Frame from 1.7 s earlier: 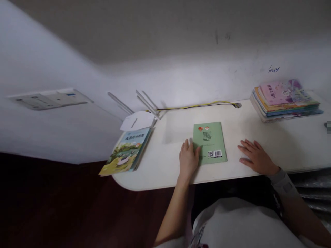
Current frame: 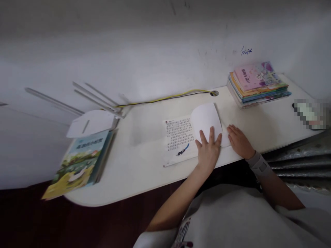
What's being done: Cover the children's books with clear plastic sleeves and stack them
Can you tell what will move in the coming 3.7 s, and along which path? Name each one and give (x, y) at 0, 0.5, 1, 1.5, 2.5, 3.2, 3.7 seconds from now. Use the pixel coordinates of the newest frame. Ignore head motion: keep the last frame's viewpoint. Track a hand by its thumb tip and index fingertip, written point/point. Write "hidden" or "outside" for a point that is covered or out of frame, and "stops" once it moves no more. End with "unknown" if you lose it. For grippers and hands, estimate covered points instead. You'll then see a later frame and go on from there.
green children's book: (193, 135) (194, 142) (198, 139) (201, 136) (202, 137) (203, 137) (204, 134)
left hand: (215, 145)/(221, 135) (219, 148)/(224, 138) (219, 147)/(227, 138) (217, 153)/(212, 133) (182, 159)/(186, 145) (183, 158)/(186, 143) (179, 155)/(171, 136)
right hand: (229, 136)/(225, 128) (228, 136)/(225, 127) (228, 137)/(224, 130) (224, 144)/(222, 132) (219, 152)/(218, 139) (207, 149)/(203, 127) (208, 154)/(204, 136)

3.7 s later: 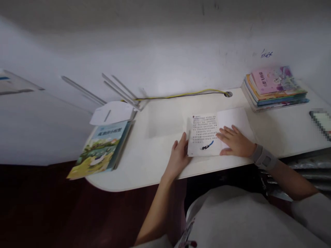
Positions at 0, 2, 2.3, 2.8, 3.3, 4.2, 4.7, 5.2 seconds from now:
green children's book: (217, 133) (221, 134) (221, 134) (220, 133) (219, 133) (222, 136) (222, 137) (236, 128)
clear plastic sleeve: (219, 133) (219, 134) (219, 134) (218, 133) (217, 132) (220, 136) (220, 136) (203, 139)
left hand: (192, 152)/(185, 132) (198, 150)/(197, 136) (197, 149)/(199, 143) (195, 146)/(197, 145) (197, 148)/(195, 144) (186, 140)/(185, 133) (185, 137)/(191, 141) (238, 140)/(236, 126)
right hand: (220, 153)/(216, 135) (236, 152)/(234, 138) (238, 150)/(234, 139) (237, 155)/(240, 141) (233, 156)/(239, 141) (219, 160)/(222, 146) (221, 158)/(223, 147) (259, 135)/(251, 119)

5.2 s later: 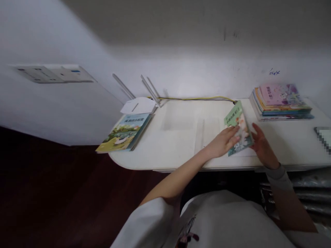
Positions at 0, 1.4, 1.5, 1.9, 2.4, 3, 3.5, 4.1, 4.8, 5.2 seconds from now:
green children's book: (239, 130) (243, 140) (242, 140) (239, 136) (239, 139) (236, 139) (237, 141) (238, 141) (238, 141) (235, 141)
clear plastic sleeve: (209, 138) (209, 138) (209, 138) (209, 138) (205, 136) (203, 135) (203, 136) (203, 140) (202, 143) (201, 144)
left hand: (239, 137)/(239, 128) (233, 153)/(227, 139) (233, 153)/(226, 139) (230, 154)/(225, 139) (214, 147)/(209, 134) (210, 142)/(208, 136) (213, 143)/(206, 135) (205, 124)/(206, 122) (206, 120)/(208, 117) (207, 120)/(208, 117)
right hand: (259, 138)/(254, 124) (253, 139)/(257, 137) (253, 139)/(255, 137) (248, 137)/(238, 122) (215, 145)/(214, 133) (212, 143)/(208, 135) (217, 126)/(218, 118) (217, 127)/(219, 121) (213, 126)/(213, 120) (217, 147)/(216, 135)

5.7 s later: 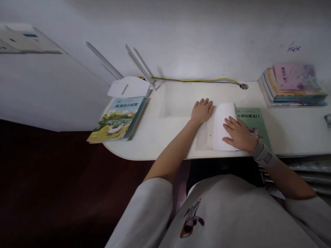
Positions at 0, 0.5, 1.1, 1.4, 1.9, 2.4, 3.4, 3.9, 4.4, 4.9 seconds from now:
green children's book: (244, 130) (244, 129) (244, 129) (243, 129) (243, 129) (239, 130) (246, 131) (236, 137) (233, 135) (234, 135)
clear plastic sleeve: (206, 132) (206, 132) (206, 132) (206, 128) (206, 128) (206, 128) (215, 133) (236, 134) (234, 132) (234, 131)
left hand: (213, 107)/(213, 103) (214, 108)/(213, 103) (211, 104)/(212, 101) (236, 133)/(236, 127) (235, 148)/(239, 137) (227, 149)/(231, 138) (195, 130)/(192, 138) (231, 133)/(226, 119) (210, 123)/(205, 124) (213, 115)/(211, 117)
right hand: (224, 138)/(222, 127) (222, 123)/(221, 114) (220, 119)/(220, 110) (225, 110)/(224, 101) (226, 115)/(223, 108) (220, 122)/(218, 111) (218, 156)/(217, 135) (257, 127)/(263, 115) (252, 119)/(254, 121) (249, 113)/(251, 119)

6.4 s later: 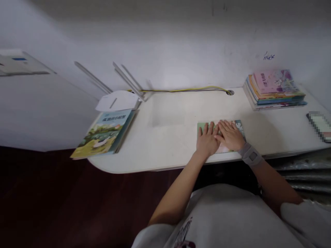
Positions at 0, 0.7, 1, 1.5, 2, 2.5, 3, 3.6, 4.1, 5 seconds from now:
green children's book: (221, 137) (221, 137) (221, 136) (221, 135) (222, 134) (222, 136) (221, 136) (227, 149) (241, 145) (276, 77)
clear plastic sleeve: (221, 136) (221, 135) (221, 135) (221, 134) (222, 134) (222, 136) (221, 136) (227, 149) (240, 145) (275, 77)
left hand: (219, 136)/(217, 124) (202, 127)/(196, 123) (198, 124)/(198, 119) (204, 123)/(203, 120) (204, 122)/(201, 122) (200, 123)/(202, 122) (199, 130)/(202, 123) (203, 138)/(202, 135) (229, 126)/(227, 128) (254, 73)/(256, 70)
right hand: (214, 136)/(216, 124) (227, 130)/(229, 121) (227, 130)/(229, 119) (232, 123)/(230, 117) (240, 119)/(238, 119) (234, 119)/(234, 115) (223, 129)/(221, 123) (232, 143)/(232, 135) (253, 137)/(249, 133) (262, 125)/(258, 126)

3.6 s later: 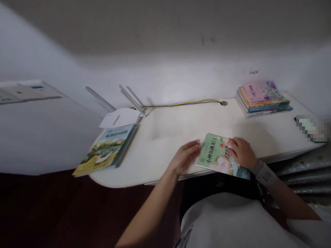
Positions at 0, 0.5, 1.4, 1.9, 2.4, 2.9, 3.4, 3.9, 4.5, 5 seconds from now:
green children's book: (223, 156) (235, 150) (262, 88) stops
clear plastic sleeve: (223, 156) (235, 150) (262, 88) stops
clear plastic sleeve: (164, 126) (164, 126) (164, 126) (164, 126) (164, 126) (163, 123) (164, 123) (177, 124) (191, 133) (175, 126)
left hand: (200, 146)/(200, 144) (223, 134)/(222, 136) (244, 85)/(245, 83) (233, 87)/(233, 84) (184, 131)/(177, 124) (179, 129)/(176, 131) (173, 131)/(175, 127) (178, 129)/(180, 131) (198, 143)/(195, 147) (161, 124)/(162, 122)
right hand: (228, 150)/(227, 142) (247, 142)/(243, 139) (255, 131)/(252, 132) (256, 131)/(253, 132) (256, 134)/(255, 134) (257, 134)/(255, 133) (257, 134)/(256, 133) (248, 137)/(247, 135) (202, 138)/(201, 135) (183, 140)/(182, 130)

